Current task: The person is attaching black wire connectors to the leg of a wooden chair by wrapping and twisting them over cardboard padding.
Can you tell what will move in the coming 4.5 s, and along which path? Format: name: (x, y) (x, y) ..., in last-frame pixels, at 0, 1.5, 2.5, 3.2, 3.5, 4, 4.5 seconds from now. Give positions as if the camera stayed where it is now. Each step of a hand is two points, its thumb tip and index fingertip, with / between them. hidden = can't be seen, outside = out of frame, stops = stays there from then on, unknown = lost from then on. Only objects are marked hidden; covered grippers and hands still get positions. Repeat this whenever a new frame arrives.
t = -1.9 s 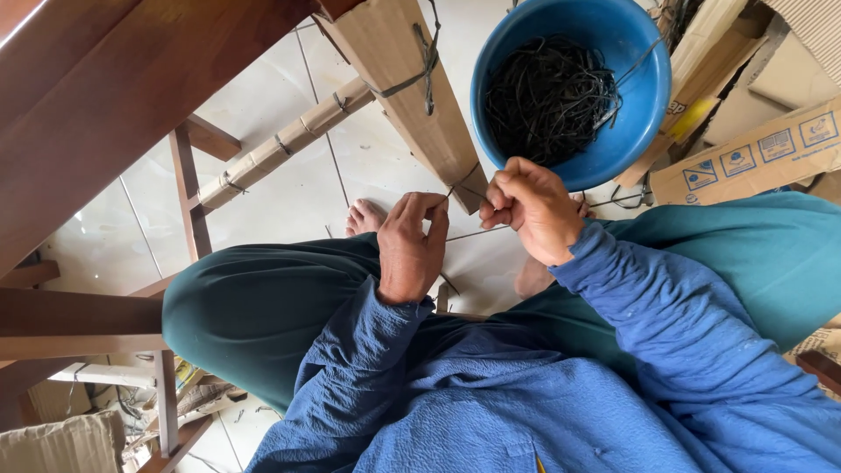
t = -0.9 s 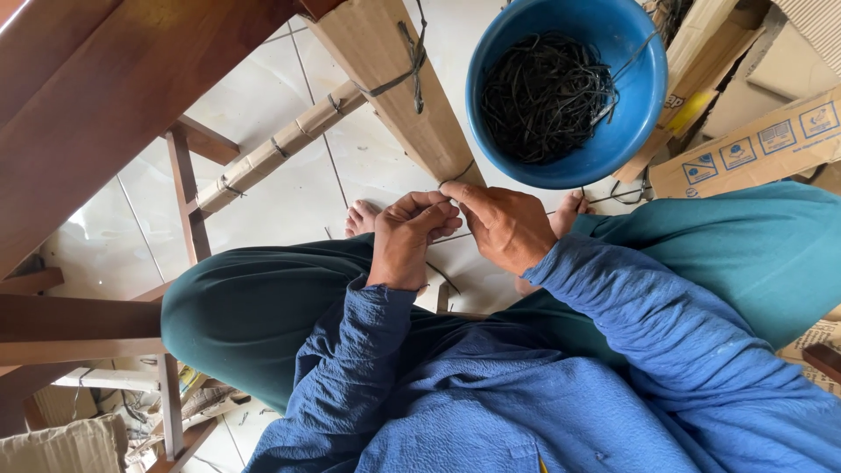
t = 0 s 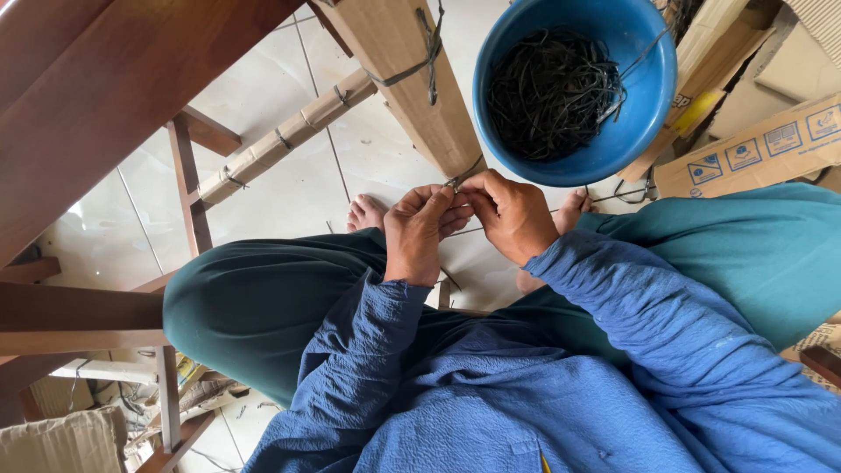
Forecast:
left hand: (451, 189)/(451, 194) (444, 196)/(414, 166) (440, 192)/(403, 166) (452, 206)/(433, 178) (457, 203)/(451, 191) (446, 199)/(455, 196) (434, 193)/(450, 184)
right hand: (470, 193)/(465, 187) (461, 182)/(459, 177) (471, 193)/(462, 186) (457, 191)/(463, 189) (457, 192)/(469, 188) (485, 181)/(473, 195) (483, 153)/(467, 154)

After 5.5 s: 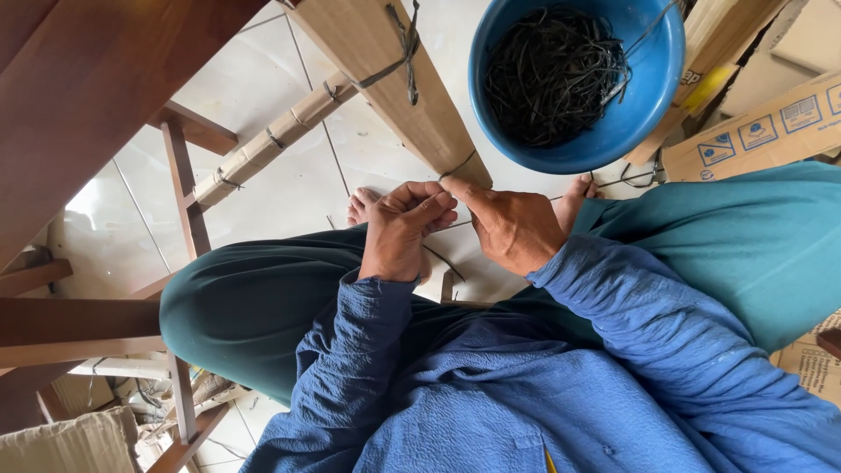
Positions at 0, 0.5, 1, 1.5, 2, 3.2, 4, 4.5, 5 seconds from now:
left hand: (450, 195)/(446, 191) (455, 187)/(449, 190) (454, 190)/(452, 191) (452, 188)/(449, 190) (443, 189)/(440, 188) (445, 193)/(443, 191) (446, 188)/(417, 173) stops
right hand: (474, 207)/(440, 176) (472, 208)/(441, 175) (467, 208)/(447, 179) (466, 195)/(469, 192) (464, 191)/(459, 186) (458, 186)/(455, 188) stops

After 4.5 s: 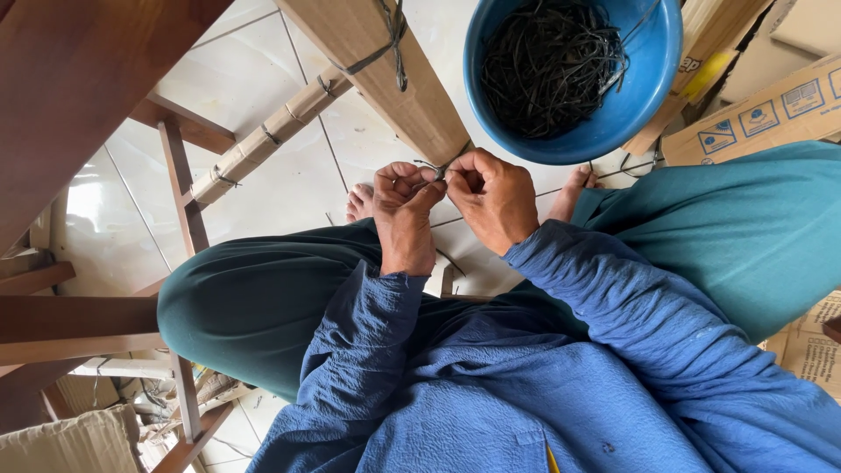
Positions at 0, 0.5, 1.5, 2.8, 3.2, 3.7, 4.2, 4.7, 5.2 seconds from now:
right hand: (455, 174)/(455, 173) (458, 176)/(452, 176) (450, 179)/(450, 171) (452, 174)/(453, 171) (454, 170)/(458, 172) (455, 173)/(454, 175) (455, 171)/(458, 173) (459, 161)/(461, 166) (472, 158)/(471, 162)

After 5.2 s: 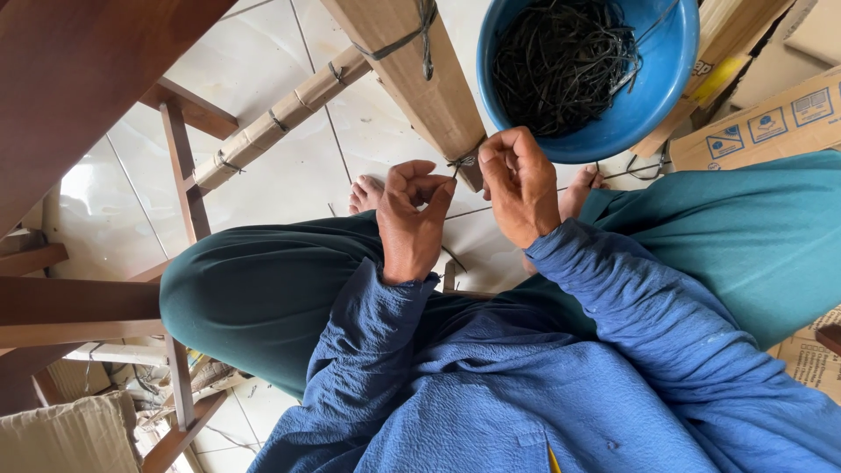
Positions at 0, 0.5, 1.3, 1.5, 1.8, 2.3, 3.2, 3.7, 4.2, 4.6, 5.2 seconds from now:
left hand: (449, 185)/(430, 167) (443, 160)/(456, 172) (439, 170)/(450, 177) (440, 169)/(454, 183) (441, 171)/(452, 186) (447, 172)/(456, 188) (442, 171)/(450, 182) (445, 170)/(458, 189) (446, 176)/(453, 193) (444, 184)/(444, 197) (448, 183)/(447, 197)
right hand: (485, 151)/(484, 155) (477, 154)/(474, 168) (460, 159)/(467, 172) (468, 156)/(471, 170) (475, 152)/(478, 166) (469, 154)/(470, 172) (461, 164)/(466, 177) (470, 160)/(469, 173) (473, 158)/(469, 173) (478, 156)/(470, 164) (464, 153)/(475, 171)

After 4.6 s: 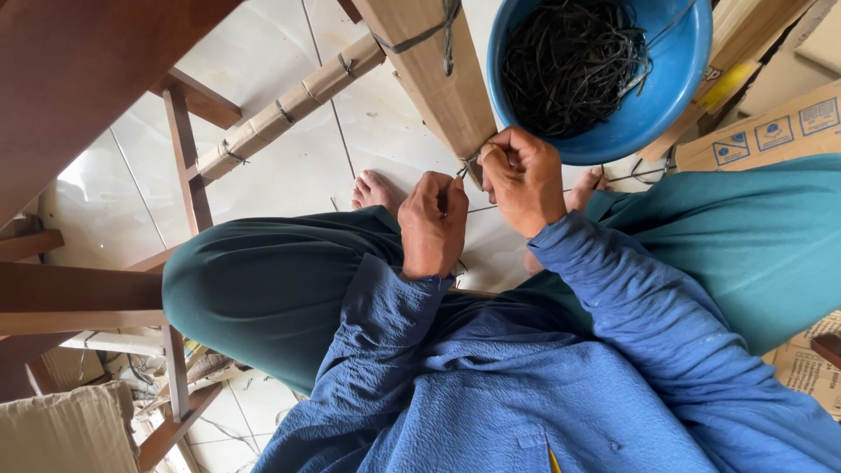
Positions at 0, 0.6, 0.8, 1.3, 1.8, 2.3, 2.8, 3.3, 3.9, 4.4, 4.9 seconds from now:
black wire tie: hidden hidden hidden hidden hidden hidden (564, 47) outside (488, 56) (490, 61) (408, 83)
left hand: (453, 181)/(453, 195) (457, 180)/(456, 195) (459, 178)/(455, 196) (444, 150)/(403, 103) (504, 99)/(403, 43) (507, 70)/(422, 33) (510, 93)/(398, 54) (434, 115)/(396, 86) (382, 58)/(443, 66) (400, 46)/(411, 28) (348, 108)/(375, 80)
right hand: (488, 154)/(480, 163) (475, 151)/(485, 170) (478, 146)/(490, 170) (474, 144)/(505, 75) (456, 167)/(484, 84) (556, 85)/(546, 75) (571, 66)/(570, 69) outside (508, 51)/(507, 70) (493, 61)/(487, 80) (554, 43)/(555, 55)

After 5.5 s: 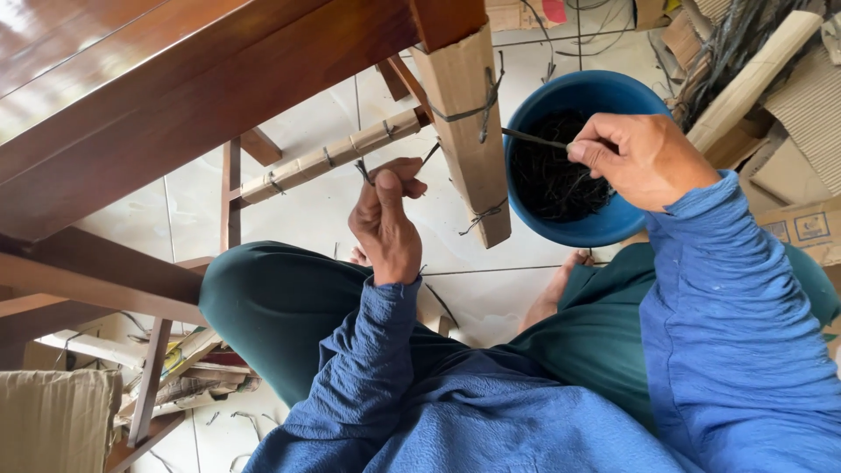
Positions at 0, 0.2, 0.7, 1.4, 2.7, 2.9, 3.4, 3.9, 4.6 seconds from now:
black wire tie: (438, 145) (511, 151) (496, 190) (500, 198) (494, 183) (491, 180) (488, 183) (480, 189) (483, 181)
left hand: (385, 177)/(412, 168) (464, 191)/(466, 187) (487, 189)/(497, 153) (496, 192)/(504, 181) (487, 191)/(491, 188) (483, 188)/(486, 189) (474, 187)/(479, 190) (472, 187)/(470, 189) (479, 194)/(477, 194)
right hand: (576, 147)/(575, 159) (545, 183)/(550, 193) (507, 206)/(512, 211) (508, 201)/(508, 206) (511, 182)/(496, 173) (495, 194)/(497, 176) (497, 179)/(506, 182) (489, 196)/(496, 195) (507, 179)/(493, 175)

